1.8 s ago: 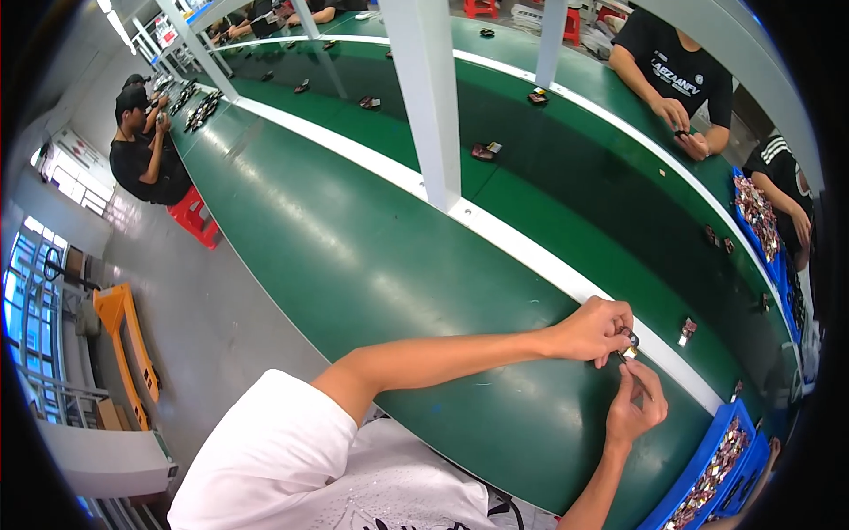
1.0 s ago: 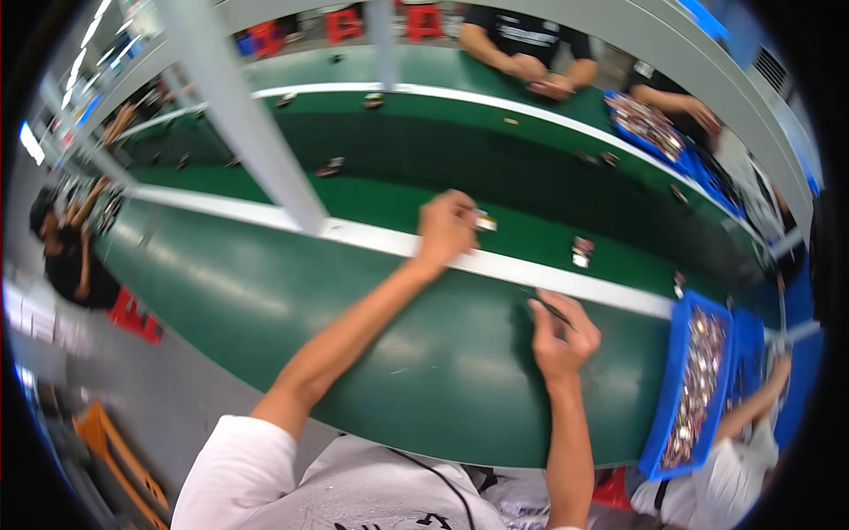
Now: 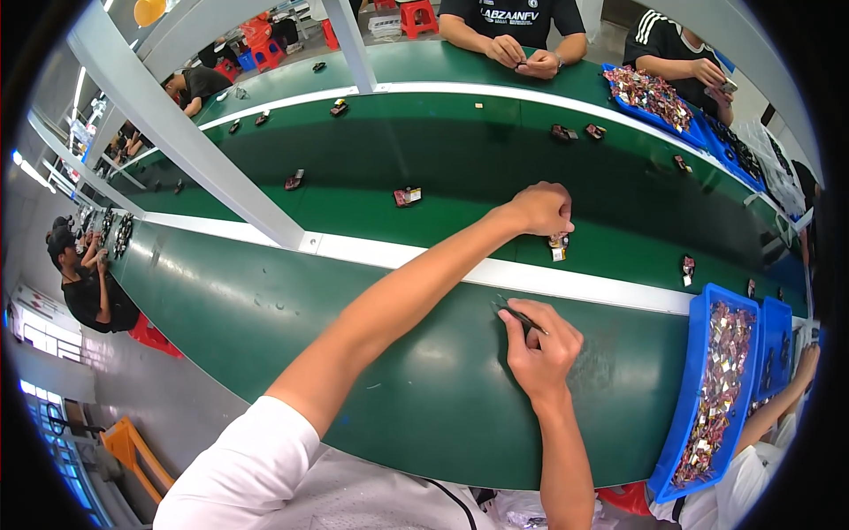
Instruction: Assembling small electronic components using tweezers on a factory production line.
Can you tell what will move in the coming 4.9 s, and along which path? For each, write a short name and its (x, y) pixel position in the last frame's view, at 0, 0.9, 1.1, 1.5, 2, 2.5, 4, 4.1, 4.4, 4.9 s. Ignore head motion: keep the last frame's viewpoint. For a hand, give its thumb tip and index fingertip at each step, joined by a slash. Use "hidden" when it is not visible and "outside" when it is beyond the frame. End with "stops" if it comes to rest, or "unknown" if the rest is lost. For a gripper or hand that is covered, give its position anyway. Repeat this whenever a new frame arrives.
black tweezers: (520, 317) (546, 307) (543, 309) (543, 307) (545, 306) (547, 312) (541, 319) stops
small black electronic module: (558, 244) (489, 288) (494, 289) (495, 295) (496, 296) (498, 296) (501, 288) stops
left hand: (567, 229)/(557, 225) (487, 269)/(488, 269) (496, 275)/(496, 271) (500, 281)/(501, 281) (498, 279)/(500, 281) (497, 277)/(509, 278) (494, 274)/(507, 270) stops
right hand: (511, 312)/(517, 308) (527, 304)/(533, 298) (523, 307)/(531, 301) (525, 303)/(532, 298) (527, 306)/(530, 302) (525, 310)/(529, 305) (517, 309)/(524, 303) (517, 309)/(524, 304) (524, 306)/(530, 302) (517, 309)/(526, 304)

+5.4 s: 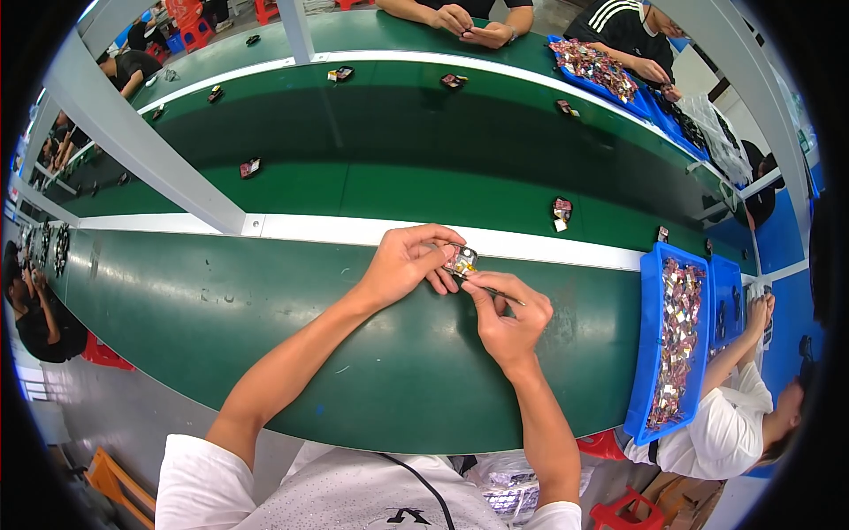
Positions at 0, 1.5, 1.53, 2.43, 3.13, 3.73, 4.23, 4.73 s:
black tweezers: (494, 291) (487, 278) (493, 277) (491, 270) (516, 262) (512, 271) stops
small black electronic module: (462, 261) (444, 239) (436, 225) (335, 158) stops
small black electronic module: (561, 213) (561, 213) (561, 213) (538, 216) (490, 265) (473, 255) stops
left hand: (453, 248)/(463, 245) (446, 230)/(448, 225) (434, 213)/(436, 209) (500, 190)/(501, 187) (453, 232)/(454, 231) (464, 241)/(461, 243) (469, 245)/(467, 247) (466, 243)/(473, 240)
right hand: (472, 280)/(476, 277) (473, 270)/(478, 269) (477, 269)/(484, 267) (481, 262)/(489, 261) (491, 264)/(495, 258) stops

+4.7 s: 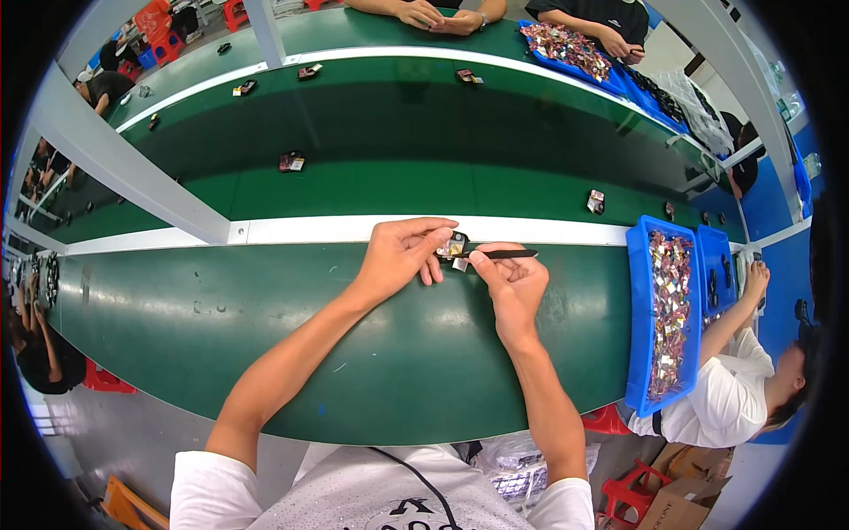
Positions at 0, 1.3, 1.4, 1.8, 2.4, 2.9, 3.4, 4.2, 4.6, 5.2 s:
black tweezers: (500, 254) (496, 262) (497, 261) (487, 271) (478, 277) (475, 278) (475, 265) (467, 266) (463, 268) (504, 244)
small black electronic module: (454, 248) (454, 245) (454, 245) (453, 246) (453, 246) (453, 247) (359, 163) (329, 167) stops
small black electronic module: (596, 201) (596, 201) (596, 201) (596, 201) (596, 201) (596, 201) (596, 201) (512, 193) (501, 201) (439, 240)
left hand: (446, 233)/(452, 229) (443, 237)/(452, 229) (442, 235)/(450, 227) (443, 236)/(451, 227) (447, 239)/(452, 230) (449, 239)/(454, 236) (349, 150)/(349, 144) (521, 184)/(526, 177) (507, 188)/(506, 183) (434, 227)/(433, 225)
right hand: (476, 256)/(478, 250) (470, 260)/(476, 258) (471, 260)/(476, 256) (463, 263)/(469, 260) (462, 267)/(463, 265) (461, 266)/(461, 267) (460, 256)/(466, 252) (454, 259)/(462, 256) (453, 261)/(460, 257) (480, 244)/(485, 237)

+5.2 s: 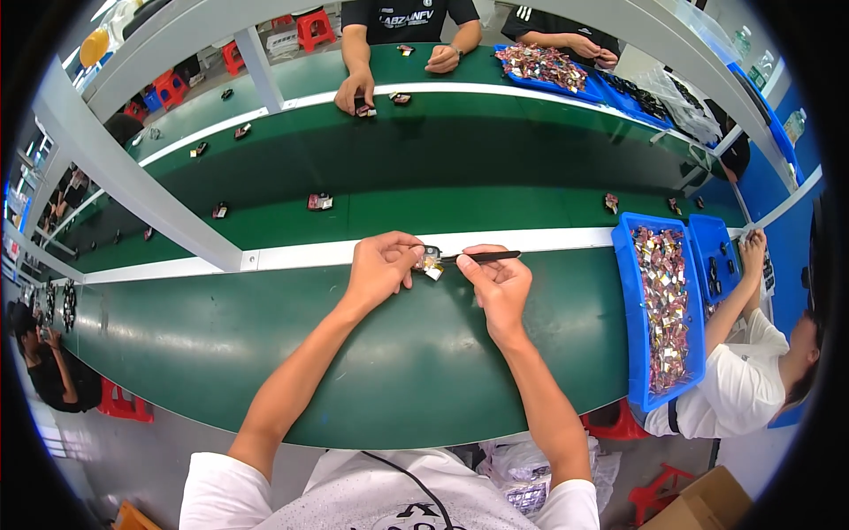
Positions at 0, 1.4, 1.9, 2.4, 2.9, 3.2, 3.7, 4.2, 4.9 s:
black tweezers: (484, 257) (476, 267) (475, 272) (471, 276) (470, 276) (473, 275) (464, 284) (461, 286) (455, 291)
left hand: (421, 249)/(421, 248) (426, 259)/(431, 255) (424, 254)/(435, 252) (423, 254)/(435, 255) (424, 254)/(435, 255) (423, 253)/(433, 254) (424, 253)/(434, 253) (426, 254)/(435, 253) (432, 264)/(435, 253)
right hand: (462, 260)/(466, 253) (456, 271)/(457, 264) (453, 274)/(456, 268) (450, 277)/(453, 279) (448, 276)/(453, 280) (452, 275)/(458, 274) (443, 280)/(448, 274) (442, 281)/(446, 277) (443, 284)/(440, 281)

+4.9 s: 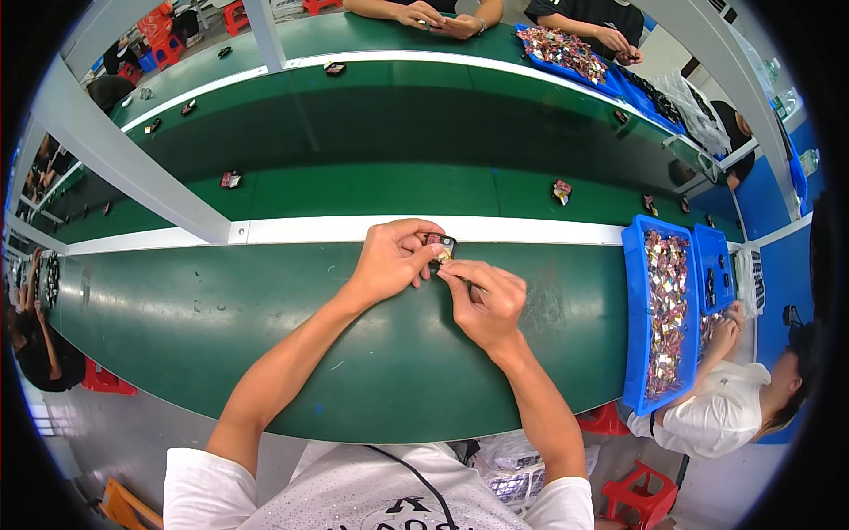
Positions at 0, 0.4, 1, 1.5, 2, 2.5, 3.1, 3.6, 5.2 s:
black tweezers: (466, 281) (461, 272) (468, 266) (463, 265) (462, 263) (492, 253) (487, 257) (493, 255) (488, 270)
small black electronic module: (440, 249) (431, 247) (308, 168) stops
small black electronic module: (561, 192) (561, 192) (561, 192) (540, 194) (516, 194) (450, 251) stops
left hand: (439, 247)/(443, 235) (432, 242)/(436, 232) (432, 133)/(428, 125) (531, 182)/(531, 179) (497, 176)/(492, 174) (436, 237)/(435, 237) (438, 239)/(440, 238) (441, 243)/(444, 240) (437, 236)/(447, 236)
right hand: (452, 271)/(451, 269) (450, 267)/(452, 264) (453, 259)/(462, 256) (453, 258)/(460, 254) (450, 261)/(459, 258) (468, 254)/(473, 249) (466, 259)/(471, 252) (470, 257)/(472, 250) (462, 265)/(468, 261)

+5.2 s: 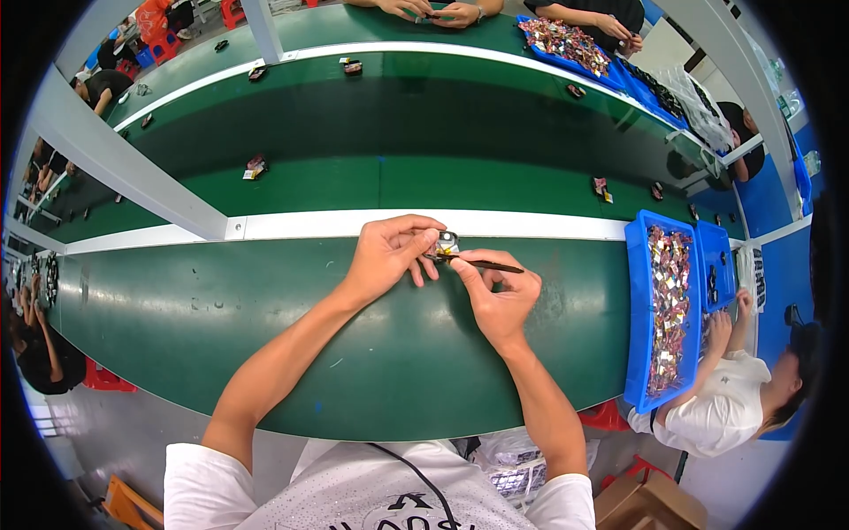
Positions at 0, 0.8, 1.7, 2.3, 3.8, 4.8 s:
black tweezers: (486, 265) (478, 265) (465, 277) (467, 258) (465, 253) (475, 247)
small black electronic module: (444, 245) (441, 245) (440, 248) (363, 159) (310, 154) (310, 154)
small black electronic module: (601, 189) (601, 189) (601, 189) (601, 189) (435, 196) (453, 226)
left hand: (432, 231)/(443, 230) (430, 231)/(439, 230) (440, 245)/(442, 236) (377, 161)/(375, 159) (439, 184)/(435, 191) (403, 219)/(401, 224)
right hand: (459, 261)/(465, 256) (454, 261)/(460, 259) (448, 269)/(450, 268) (453, 253)/(461, 249) (445, 254)/(471, 280) (453, 248)/(457, 237)

